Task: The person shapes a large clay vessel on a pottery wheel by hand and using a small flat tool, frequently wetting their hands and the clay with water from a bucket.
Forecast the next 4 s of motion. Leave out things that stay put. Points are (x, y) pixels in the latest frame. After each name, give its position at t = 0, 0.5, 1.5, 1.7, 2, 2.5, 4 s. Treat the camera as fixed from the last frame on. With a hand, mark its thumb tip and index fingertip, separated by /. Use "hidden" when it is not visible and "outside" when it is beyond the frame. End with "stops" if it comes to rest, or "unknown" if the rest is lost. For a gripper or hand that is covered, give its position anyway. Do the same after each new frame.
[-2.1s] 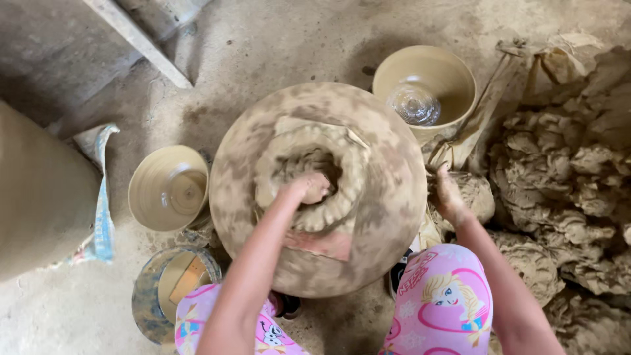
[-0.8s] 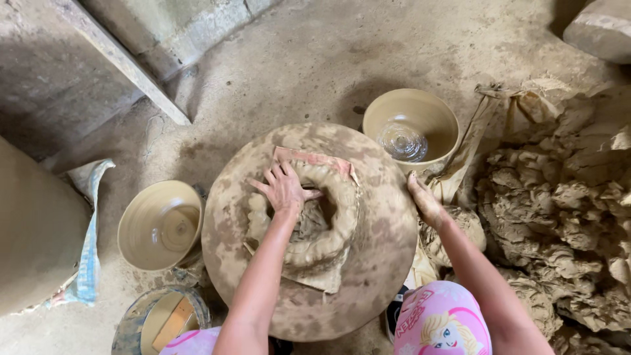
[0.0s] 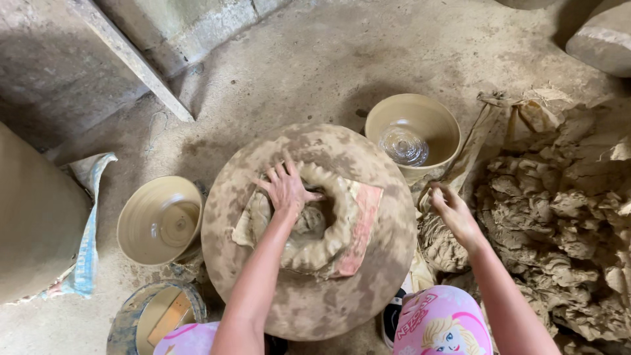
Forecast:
round pottery wheel: (309, 232) (308, 233) (308, 234) (307, 231) (307, 237) (314, 220) (314, 226)
left hand: (322, 193)/(293, 153) (318, 198)/(294, 160) (321, 196)/(312, 163) (320, 199)/(297, 149) (318, 200)/(311, 160) (301, 214)/(299, 207) (295, 213)/(291, 223)
right hand: (434, 193)/(432, 186) (411, 270)/(414, 252) (432, 265)/(418, 253) (462, 241)/(443, 219) (382, 163)/(390, 144) (404, 235)/(394, 249) (403, 243)/(402, 259)

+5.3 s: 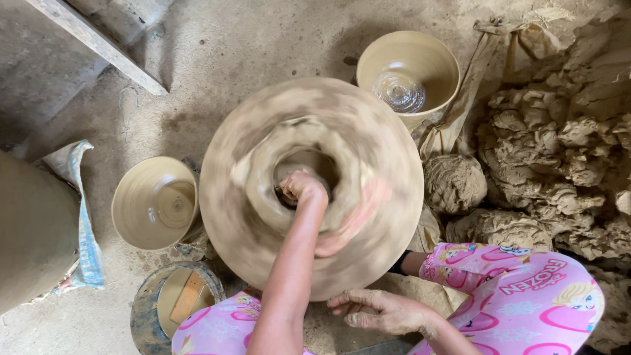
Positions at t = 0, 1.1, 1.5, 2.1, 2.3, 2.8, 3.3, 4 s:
round pottery wheel: (312, 189) (307, 185) (307, 185) (307, 185) (307, 185) (309, 192) (300, 196) (307, 189)
small clay-soaked rag: hidden hidden hidden hidden (183, 275) (194, 283) (119, 315) (255, 187)
left hand: (298, 188)/(288, 184) outside/(362, 293) outside (186, 277)/(195, 279) (182, 271)/(191, 276) (195, 274)/(203, 275) (87, 285)/(91, 318) (251, 182)/(268, 198)
right hand: (351, 324)/(332, 304) (382, 339)/(370, 345) (463, 280)/(462, 260) (475, 204)/(482, 176) (439, 164)/(462, 136) (397, 211)/(398, 205) (400, 147)/(409, 131) (330, 341)/(324, 326)

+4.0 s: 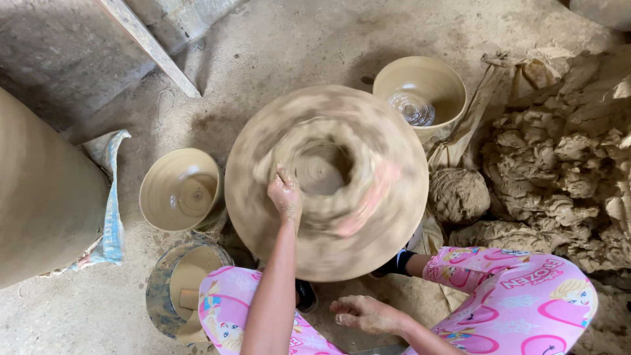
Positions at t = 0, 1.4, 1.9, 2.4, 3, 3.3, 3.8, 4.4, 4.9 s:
small clay-soaked rag: (283, 173) (350, 177) (317, 133) (294, 135) (290, 140) (290, 142) (284, 143) (286, 143) (289, 146)
left hand: (281, 167)/(293, 185) (361, 192)/(363, 168) (333, 130)/(321, 125) (292, 128)/(282, 142) (287, 134)/(285, 150) (286, 136)/(282, 152) (280, 138)/(281, 154) (282, 138)/(277, 153) (286, 140)/(283, 156)
right hand: (340, 320)/(334, 309) (353, 316)/(344, 302) (390, 181)/(386, 170) (410, 197)/(407, 199) (415, 103)/(413, 123) (345, 281)/(340, 288) (415, 177)/(410, 185) (415, 106)/(418, 135) (369, 149)/(374, 133)

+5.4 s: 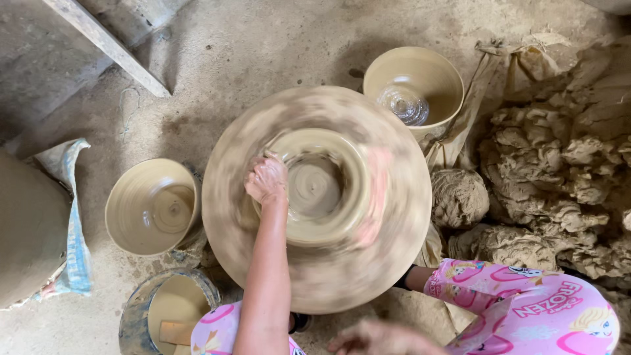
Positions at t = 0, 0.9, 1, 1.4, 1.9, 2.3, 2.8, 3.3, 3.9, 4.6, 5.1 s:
left hand: (267, 153)/(262, 168) (265, 155)/(262, 171) (264, 154)/(262, 171) (267, 156)/(263, 174) (267, 154)/(260, 174) (280, 172)/(260, 153) (288, 177)/(269, 152) (288, 178)/(267, 152) (285, 176)/(268, 154) (286, 180)/(263, 154) (281, 178)/(258, 149)
right hand: (343, 316)/(334, 295) (383, 128)/(383, 116) (412, 102)/(416, 100) (346, 324)/(333, 307) (375, 265)/(385, 246) (359, 353)/(347, 343) (369, 194)/(367, 166) (357, 292)/(357, 271) (406, 227)/(399, 236) (397, 249)/(410, 238) (413, 101)/(412, 109)

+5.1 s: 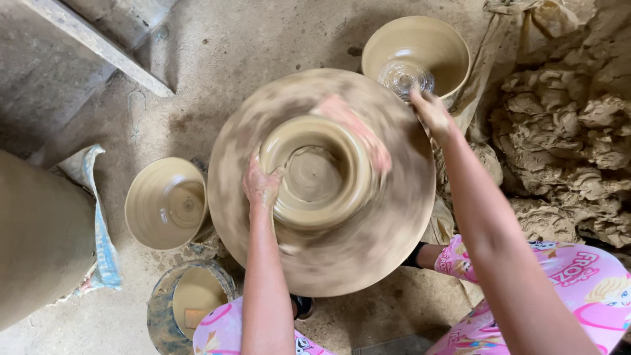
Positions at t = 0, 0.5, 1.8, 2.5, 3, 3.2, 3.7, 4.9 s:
round pottery wheel: (321, 182) (323, 189) (319, 186) (318, 184) (329, 185) (328, 197) stops
left hand: (284, 171)/(259, 143) (288, 174)/(256, 140) (281, 174)/(230, 150) (281, 178)/(236, 153) (281, 175)/(230, 156) (279, 175)/(229, 155) (296, 175)/(290, 149) (322, 193)/(294, 181)
right hand: (412, 82)/(414, 91) (379, 188)/(371, 165) (355, 325)/(341, 306) (353, 340)/(344, 328) (470, 200)/(453, 162) (430, 204)/(422, 166) (403, 205)/(399, 175) (398, 203)/(394, 173)

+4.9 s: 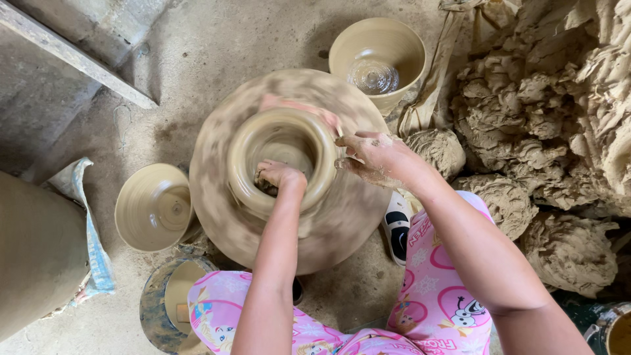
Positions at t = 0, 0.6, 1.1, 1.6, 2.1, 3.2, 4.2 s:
left hand: (293, 179)/(266, 170) (288, 144)/(287, 133) outside outside (360, 17)/outside (209, 267)/(225, 271) (219, 268)/(224, 268)
right hand: (340, 166)/(336, 142) (340, 163)/(340, 141) (319, 184)/(319, 159) (344, 198)/(339, 176) (375, 183)/(359, 176) (375, 142)/(381, 123) (377, 149)/(382, 127)

